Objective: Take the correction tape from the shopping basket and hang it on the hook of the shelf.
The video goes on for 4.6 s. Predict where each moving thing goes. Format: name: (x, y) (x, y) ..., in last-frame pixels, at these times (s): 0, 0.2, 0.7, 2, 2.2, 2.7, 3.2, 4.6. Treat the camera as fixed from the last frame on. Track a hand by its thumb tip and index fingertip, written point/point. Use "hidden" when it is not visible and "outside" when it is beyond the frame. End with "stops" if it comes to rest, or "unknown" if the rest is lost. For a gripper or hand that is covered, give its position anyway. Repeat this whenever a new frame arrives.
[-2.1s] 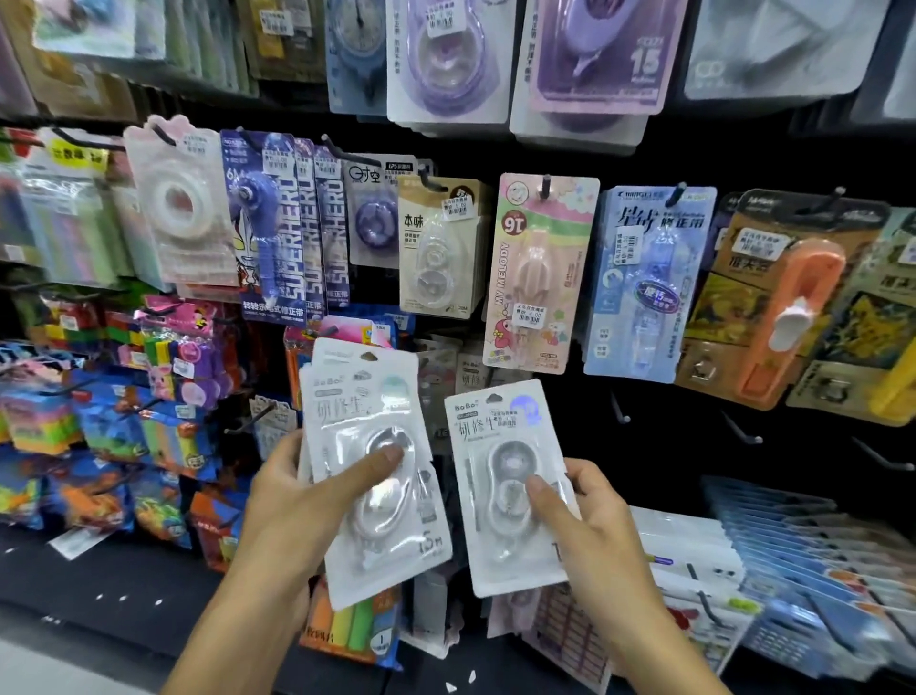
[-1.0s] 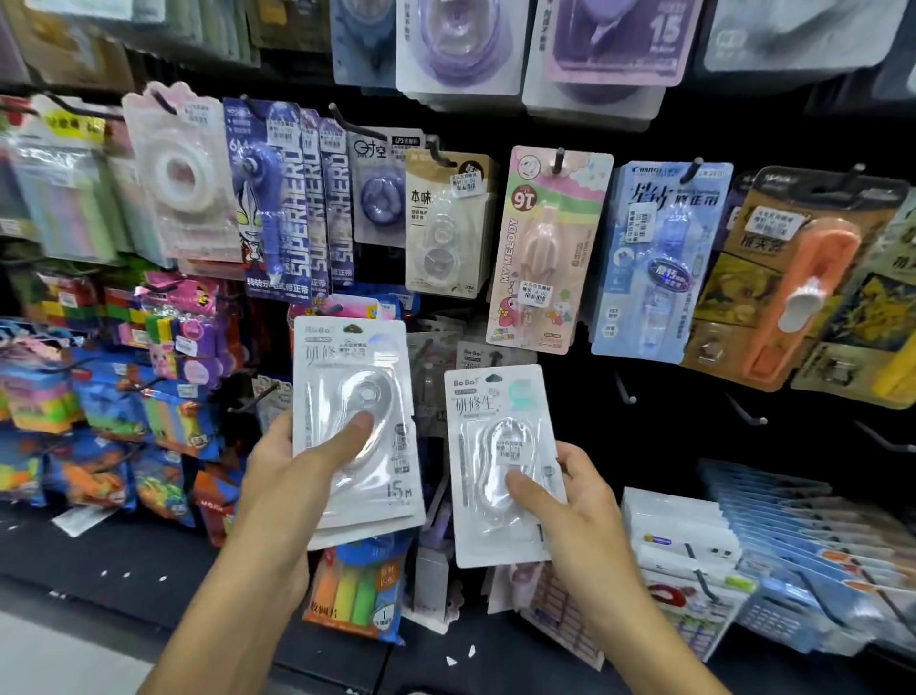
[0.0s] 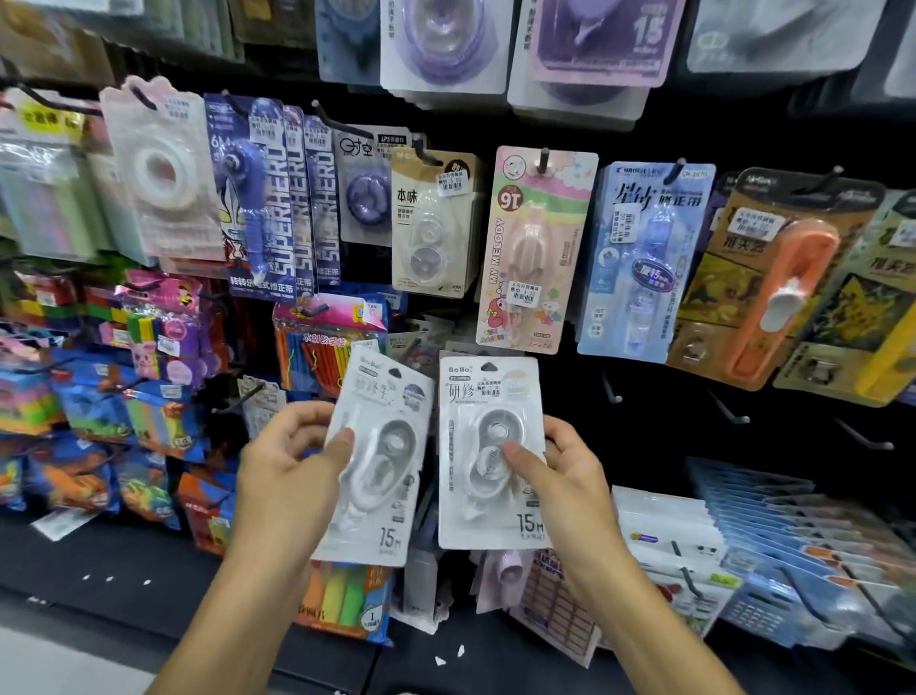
white correction tape pack: (372, 459) (370, 443) (369, 430) (477, 467) (468, 458) (470, 464) (470, 424) (498, 497)
left hand: (349, 430)/(352, 417) (337, 416)/(341, 404) (325, 419)/(333, 403) (398, 450)/(402, 425) (398, 452)/(399, 423) (402, 455)/(404, 425) (407, 451)/(404, 424) outside
right hand: (504, 443)/(510, 420) (490, 446)/(501, 421) (486, 426)/(501, 410) (481, 461)/(479, 417) (474, 453)/(469, 410) (481, 447)/(478, 404) (478, 451)/(485, 395) outside

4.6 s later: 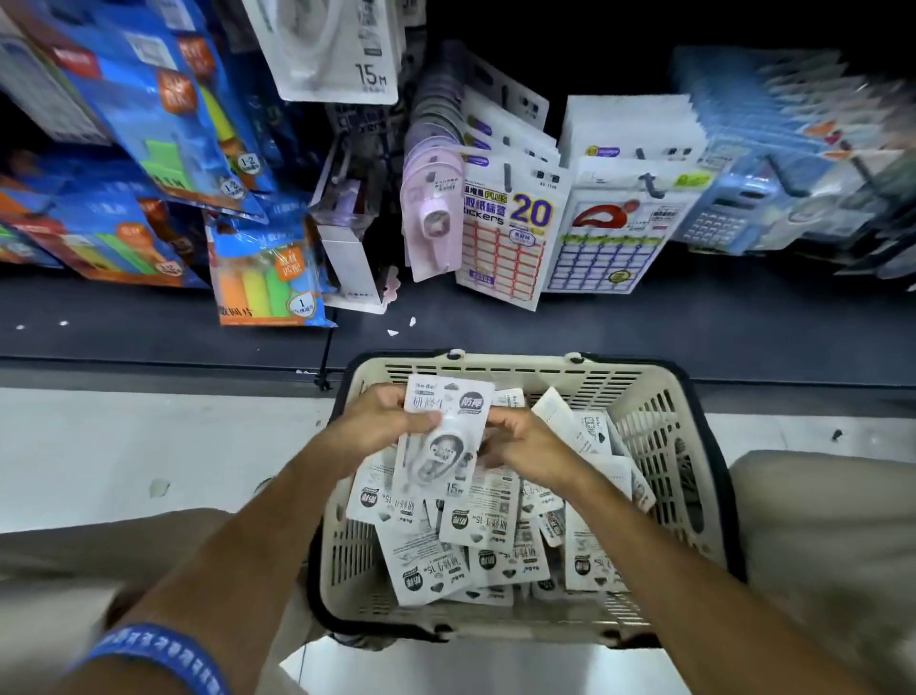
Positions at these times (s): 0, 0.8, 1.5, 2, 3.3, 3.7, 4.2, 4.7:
white correction tape pack: hidden (446, 417) (441, 476) hidden hidden hidden hidden hidden
white correction tape pack: hidden hidden (526, 412) (445, 471) hidden hidden hidden hidden
white correction tape pack: hidden hidden hidden (566, 437) (454, 463) (444, 446) (481, 361) (474, 254)
white correction tape pack: hidden hidden hidden hidden (524, 458) (543, 398) (593, 382) (696, 331)
left hand: (443, 415)/(444, 404) (418, 346)/(460, 382) (465, 446)/(452, 438) (473, 466)/(445, 439) (461, 430)/(429, 416) (467, 414)/(423, 386) (528, 357)/(494, 307) (504, 214)/(431, 124)
right hand: (484, 456)/(455, 422) (480, 405)/(474, 416) (547, 424)/(542, 420) (549, 458)/(557, 424) (525, 458)/(534, 456) (561, 350)/(567, 344) (605, 244)/(625, 237) (636, 308)/(627, 236)

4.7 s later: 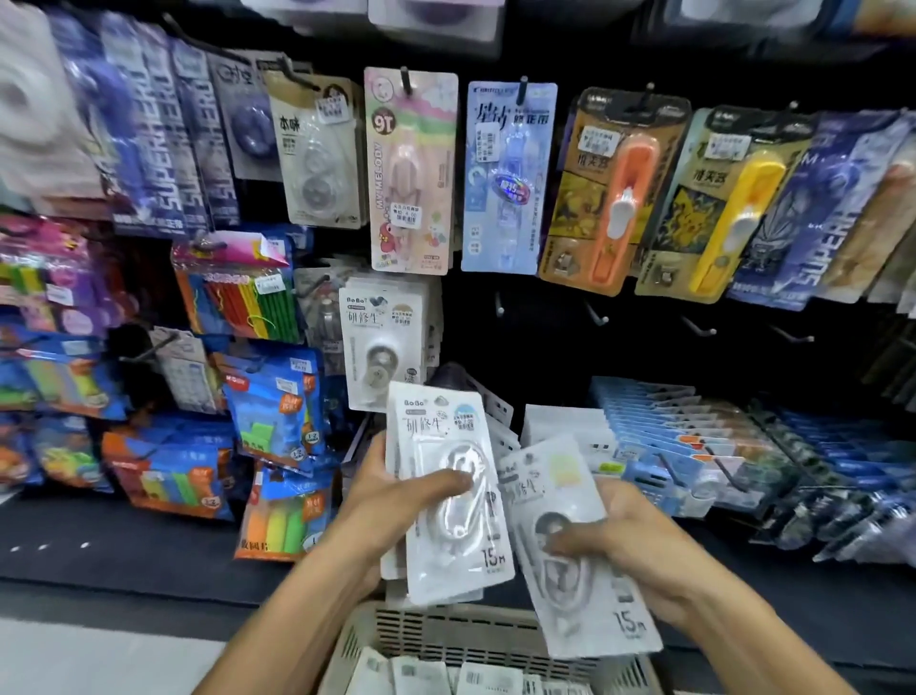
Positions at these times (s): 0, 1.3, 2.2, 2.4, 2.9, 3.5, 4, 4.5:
white correction tape pack: hidden hidden hidden hidden (426, 458) (374, 373) (397, 383) (509, 371)
white correction tape pack: hidden hidden (393, 344) (387, 337) (465, 349) (508, 353) (485, 289) hidden
white correction tape pack: hidden (381, 340) (508, 355) (497, 340) hidden hidden hidden hidden
white correction tape pack: (449, 494) (508, 352) hidden hidden hidden hidden hidden hidden
white correction tape pack: (575, 549) (488, 264) hidden hidden hidden hidden hidden hidden
left hand: (466, 477)/(430, 422) (411, 339)/(388, 305) (413, 348)/(391, 306) (408, 346)/(385, 303) (444, 363)/(436, 330) (372, 327)/(364, 307) (398, 328)/(392, 314) (433, 359)/(421, 309)
right hand: (538, 532)/(534, 488) (513, 348)/(544, 329) (538, 369)/(534, 381) (516, 373)/(532, 365) (502, 359)/(495, 377) (537, 364)/(539, 379) (451, 385)/(465, 351) (532, 365)/(531, 347)

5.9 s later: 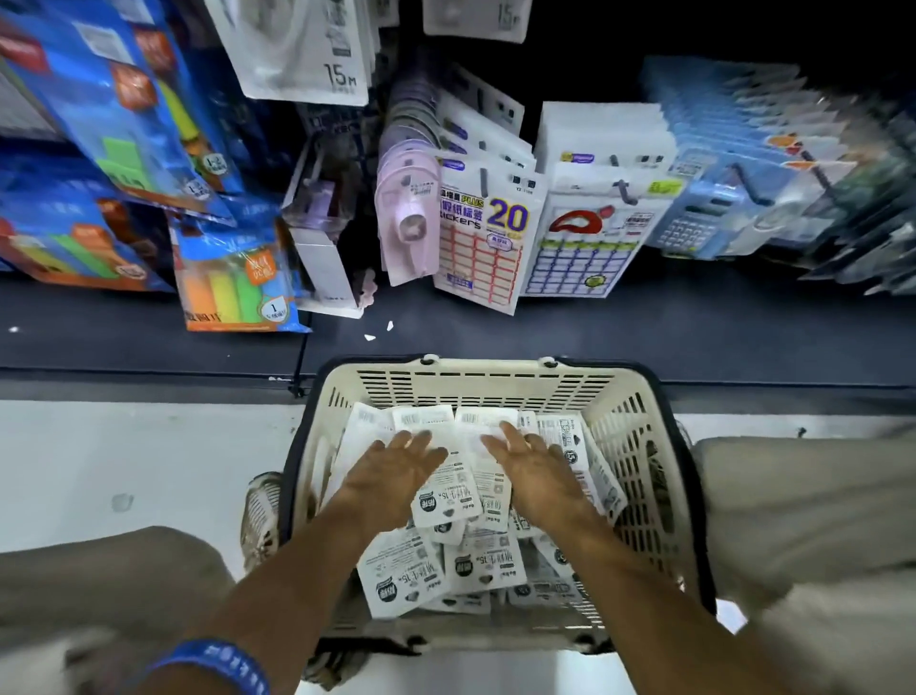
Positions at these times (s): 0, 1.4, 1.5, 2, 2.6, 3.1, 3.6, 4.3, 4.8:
white correction tape pack: hidden (371, 405) (356, 421) hidden hidden hidden hidden hidden hidden
white correction tape pack: hidden hidden (401, 477) (405, 455) (368, 457) (372, 450) hidden hidden hidden
white correction tape pack: hidden hidden hidden hidden (438, 468) (414, 481) (381, 447) (359, 452) hidden
white correction tape pack: hidden hidden hidden hidden hidden hidden hidden (449, 414) (603, 252)
left hand: (392, 501)/(442, 442) (391, 420)/(378, 369) (374, 430)/(357, 386) (438, 449)/(418, 420) (400, 445)/(367, 390) (409, 439)/(396, 411) (411, 436)/(405, 412) (398, 453)/(363, 394) (497, 283)/(474, 240)
right hand: (544, 483)/(486, 426) (427, 478)/(401, 463) (435, 450)/(422, 447) (442, 404)/(439, 419) (468, 461)/(450, 456) (436, 393)/(437, 377) (442, 351)/(438, 363) (489, 395)/(485, 407) (578, 91)/(590, 156)

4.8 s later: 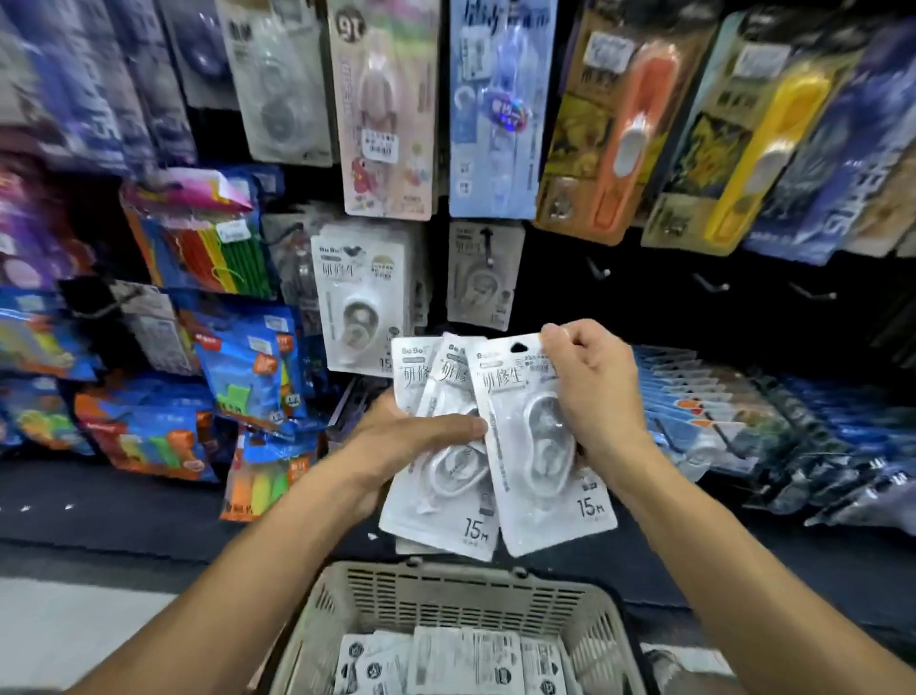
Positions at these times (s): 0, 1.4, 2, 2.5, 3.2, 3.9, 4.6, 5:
white correction tape pack: hidden hidden hidden (440, 368) (412, 309) (439, 330) (531, 273) (519, 261)
white correction tape pack: hidden hidden (378, 227) (437, 234) (516, 169) (516, 169) hidden hidden
white correction tape pack: (447, 459) (437, 245) (528, 266) (499, 160) hidden hidden hidden hidden
white correction tape pack: (541, 441) (509, 33) (509, 33) hidden hidden hidden hidden hidden
left hand: (485, 445)/(473, 410) (432, 210)/(427, 211) (428, 224)/(395, 202) (462, 255)/(434, 229) (415, 244)/(389, 219) (427, 261)/(407, 245) (354, 230)/(366, 217) (361, 234)/(377, 215)
right hand: (544, 330)/(552, 366) (462, 274)/(469, 276) (558, 283)/(570, 260) (485, 280)/(492, 281) (537, 281)/(594, 237) (456, 333)/(486, 284) (541, 295)/(566, 259) (523, 284)/(546, 251)

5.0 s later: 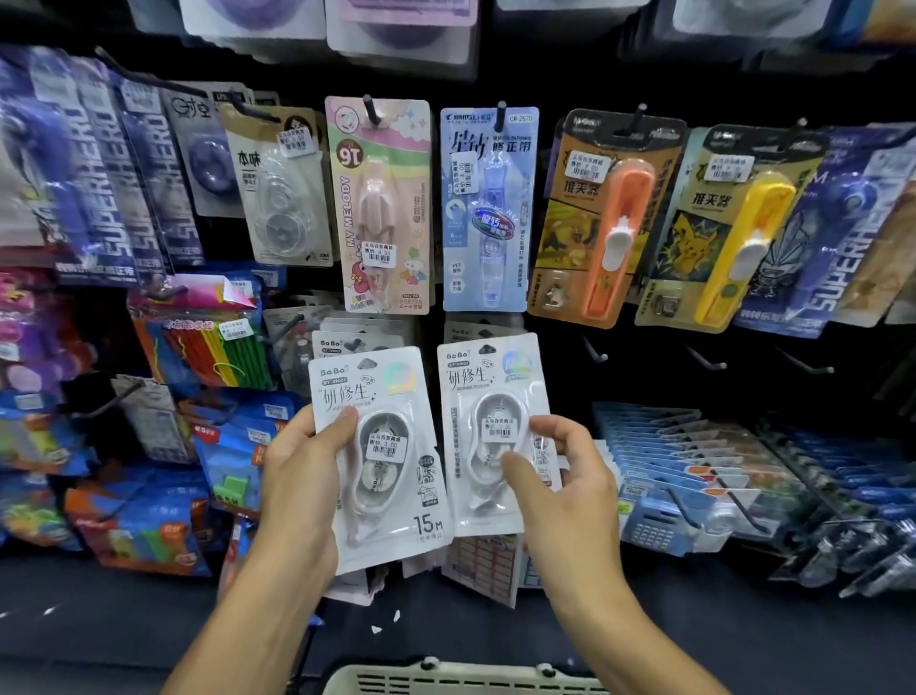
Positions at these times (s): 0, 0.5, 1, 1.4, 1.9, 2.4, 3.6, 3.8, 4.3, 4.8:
white correction tape pack: (381, 456) (436, 449) (499, 437) (481, 433) stops
white correction tape pack: (499, 433) (501, 355) hidden hidden hidden hidden hidden hidden hidden hidden
white correction tape pack: hidden hidden hidden hidden hidden outside (452, 690) outside outside outside
left hand: (356, 411)/(370, 398) (418, 404)/(434, 390) (414, 437)/(417, 405) (443, 450)/(451, 432) outside (443, 683)/outside outside outside outside outside
right hand: (505, 452)/(522, 425) (470, 460)/(503, 384) (516, 420)/(511, 379) (523, 385)/(519, 357) outside outside outside outside outside outside

